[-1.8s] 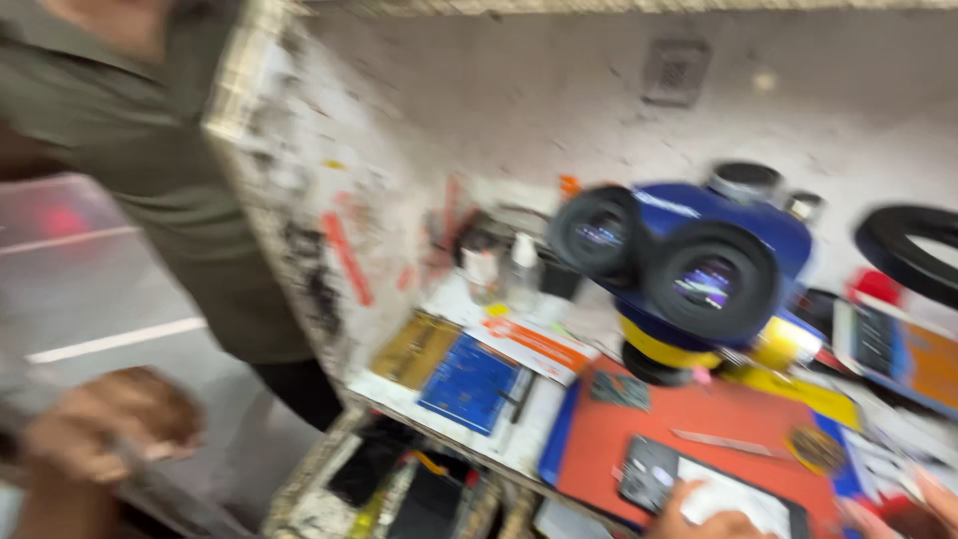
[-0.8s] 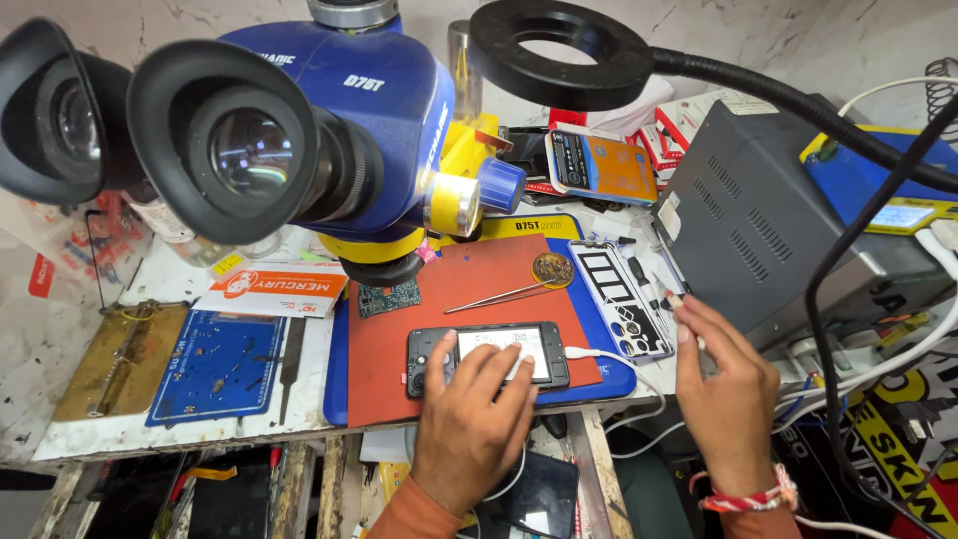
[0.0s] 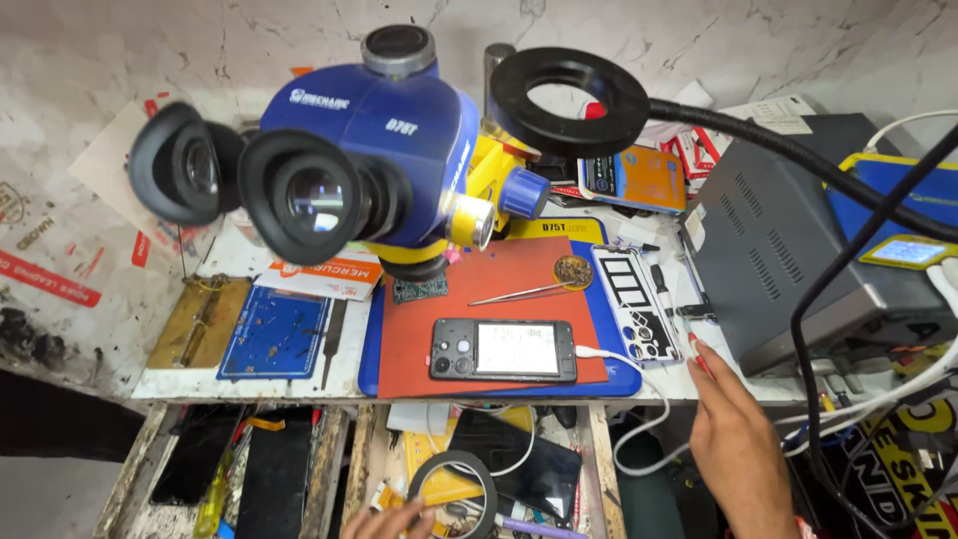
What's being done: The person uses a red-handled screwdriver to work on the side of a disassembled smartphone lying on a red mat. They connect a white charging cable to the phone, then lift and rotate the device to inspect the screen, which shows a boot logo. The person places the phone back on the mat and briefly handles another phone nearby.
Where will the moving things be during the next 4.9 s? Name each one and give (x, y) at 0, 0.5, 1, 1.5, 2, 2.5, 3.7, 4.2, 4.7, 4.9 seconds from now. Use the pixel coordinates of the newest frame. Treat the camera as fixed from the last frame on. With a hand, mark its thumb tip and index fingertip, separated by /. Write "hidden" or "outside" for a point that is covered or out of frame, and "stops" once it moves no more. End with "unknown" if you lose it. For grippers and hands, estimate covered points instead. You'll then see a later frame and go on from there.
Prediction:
black smartphone with open back and printed screen film: (503, 350) (503, 350) (503, 350) (503, 350) (503, 350) (503, 350) (498, 370) stops
white charging cable: (663, 407) (663, 407) (663, 407) (663, 407) (663, 407) (625, 427) (586, 475) (586, 493) (583, 486) (588, 484)
red-handled screwdriver: (698, 353) (670, 366) stops
small white SIM tray: hidden hidden hidden (645, 330) (512, 285) (514, 293) stops
left hand: (435, 531)/(437, 503) (460, 481)/(462, 450) (467, 481)/(473, 458) (465, 493)/(472, 474) (470, 493)/(478, 475) (483, 505)/(490, 480) (473, 487)/(472, 456) (487, 456)/(480, 416) stops
right hand: (704, 395)/(692, 361) (661, 383)/(660, 358) (635, 333)/(638, 319) (632, 332)/(642, 323) (509, 287)/(511, 281) (621, 386)/(618, 364) (503, 413)/(494, 363) (503, 412)/(494, 364) (502, 420)/(487, 365) (516, 417)/(498, 369)

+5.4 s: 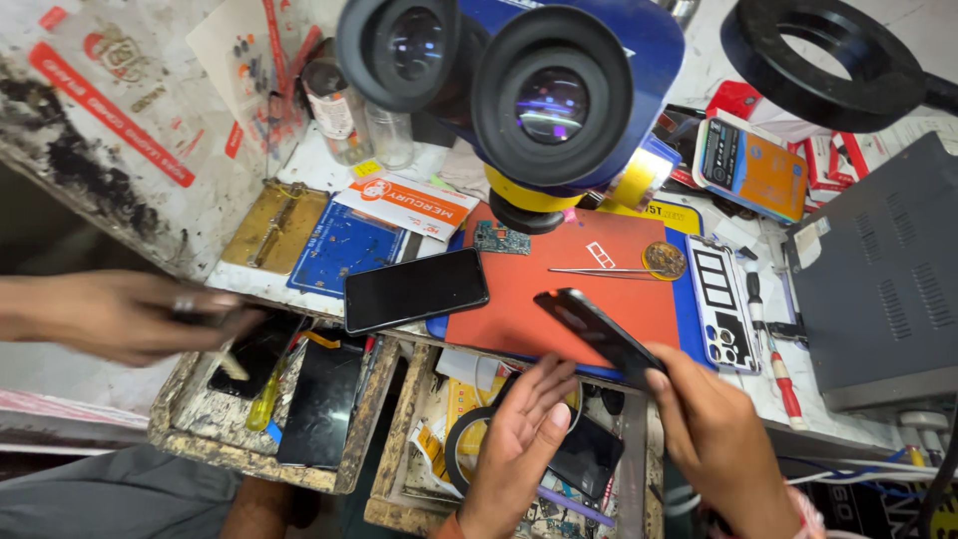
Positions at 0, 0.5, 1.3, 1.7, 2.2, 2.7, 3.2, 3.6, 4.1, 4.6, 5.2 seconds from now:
black smartphone with open back and printed screen film: (602, 338) (585, 416) (598, 438) (608, 442) (610, 445) (618, 445) (626, 446) (631, 446) (631, 446) (630, 444) (641, 434)
white charging cable: (715, 480) (752, 494) outside outside outside outside outside outside outside outside outside
left hand: (565, 409)/(556, 356) (595, 429)/(574, 374) (630, 455)/(591, 372) (639, 455)/(610, 376) (639, 456)/(610, 376) (653, 456)/(620, 381) (664, 452)/(633, 395) (672, 453)/(638, 392) (675, 452)/(637, 389) (674, 449)/(635, 386) (657, 442)/(632, 370)
right hand: (650, 377)/(644, 352) (627, 469)/(616, 433) (642, 456)/(629, 444) (651, 461)/(639, 447) (649, 459)/(636, 450) (660, 459)/(648, 449) (675, 459)/(660, 449) (686, 457)/(666, 449) (688, 456)/(668, 447) (686, 454)/(665, 447) (703, 443)/(681, 429)

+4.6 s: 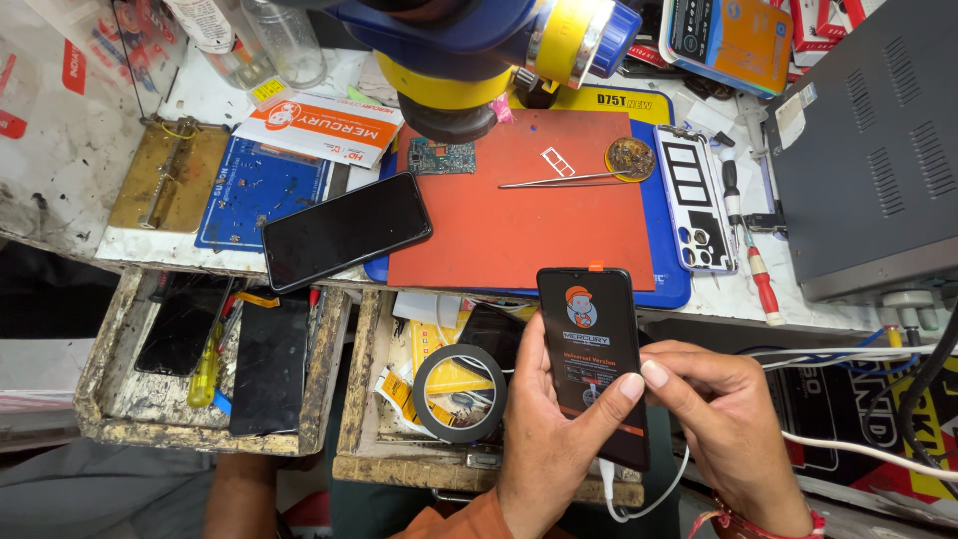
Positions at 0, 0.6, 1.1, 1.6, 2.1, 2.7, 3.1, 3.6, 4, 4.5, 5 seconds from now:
black smartphone with open back and printed screen film: (593, 368) (604, 356) (601, 344) (604, 342) (606, 341) (705, 211) (589, 298) (576, 323) (576, 343) stops
white charging cable: (642, 512) (653, 501) (653, 502) (652, 503) (664, 506) (680, 448) (671, 469) (656, 473) (654, 478) (651, 481) (648, 483)
left hand: (635, 377)/(590, 311) (615, 374)/(586, 294) (556, 358)/(556, 288) (557, 363)/(557, 291) (574, 378)/(562, 296) (564, 391)/(560, 329) (603, 380)/(553, 282) (636, 404)/(545, 272) (636, 406)/(551, 273) stops
right hand: (652, 371)/(630, 366) (669, 356)/(646, 344) (655, 357)/(641, 330) (656, 355)/(643, 329) (651, 364)/(645, 329) (741, 217)/(743, 190) (635, 308)/(630, 273) (630, 355)/(626, 318) (632, 359)/(618, 343) stops

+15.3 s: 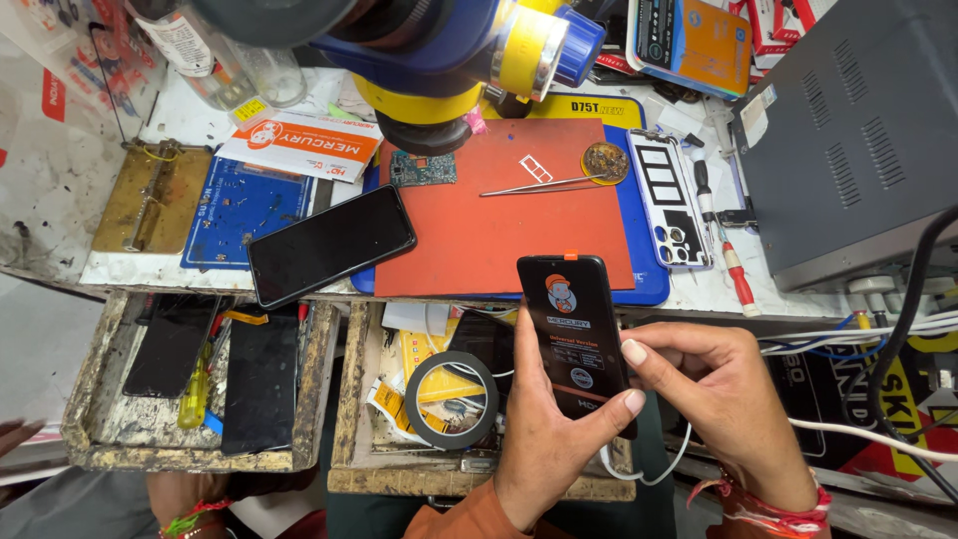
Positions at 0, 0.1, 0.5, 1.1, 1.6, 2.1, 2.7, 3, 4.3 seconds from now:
black smartphone with open back and printed screen film: (576, 346) (576, 345) (573, 337) (591, 330) (599, 308) (728, 201) (694, 183) (683, 189) (693, 174)
white charging cable: (645, 481) (646, 480) (647, 476) (653, 478) (652, 483) (695, 441) (649, 432) (646, 431) (645, 413)
left hand: (635, 395)/(555, 292) (636, 394)/(554, 294) (636, 389)/(543, 294) (566, 355)/(552, 292) (574, 334)/(558, 276) (580, 375)/(588, 328) (600, 364)/(607, 328) (667, 295)/(641, 235) (695, 271)/(670, 198)
right hand: (631, 353)/(617, 339) (630, 352)/(616, 339) (629, 350)/(613, 332) (642, 334)/(627, 315) (637, 344)/(627, 316) (760, 248)/(776, 224) (728, 210)/(729, 197) (722, 204)/(722, 188) (735, 192)/(742, 164)

